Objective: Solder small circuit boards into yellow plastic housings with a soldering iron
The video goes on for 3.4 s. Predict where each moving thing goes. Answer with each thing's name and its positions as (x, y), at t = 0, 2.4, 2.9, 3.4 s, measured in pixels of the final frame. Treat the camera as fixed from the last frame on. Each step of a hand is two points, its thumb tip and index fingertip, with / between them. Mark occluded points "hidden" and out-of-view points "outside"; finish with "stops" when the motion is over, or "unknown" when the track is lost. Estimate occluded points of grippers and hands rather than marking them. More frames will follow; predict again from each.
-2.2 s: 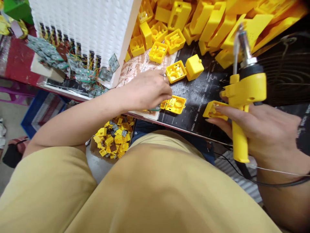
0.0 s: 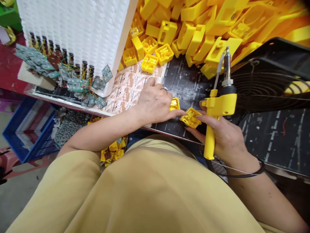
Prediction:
yellow soldering iron: (220, 105) (193, 95) (174, 86) (165, 87)
yellow plastic housing: (192, 118) (175, 121) hidden hidden
yellow plastic housing: (174, 105) (155, 117) stops
small wired circuit board: hidden (71, 55) (150, 105) (144, 105)
left hand: (184, 109)/(162, 98) (70, 53)/(87, 57) (145, 89)/(155, 93) (144, 94)/(147, 96)
right hand: (190, 128)/(197, 118) (170, 116)/(172, 113) (156, 107)/(152, 106) (146, 109)/(146, 107)

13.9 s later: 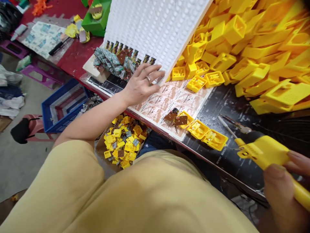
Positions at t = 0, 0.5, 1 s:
small wired circuit board: hidden (156, 54) (199, 103)
left hand: (159, 91)/(156, 91) (158, 33)/(154, 41) (243, 95)/(220, 91)

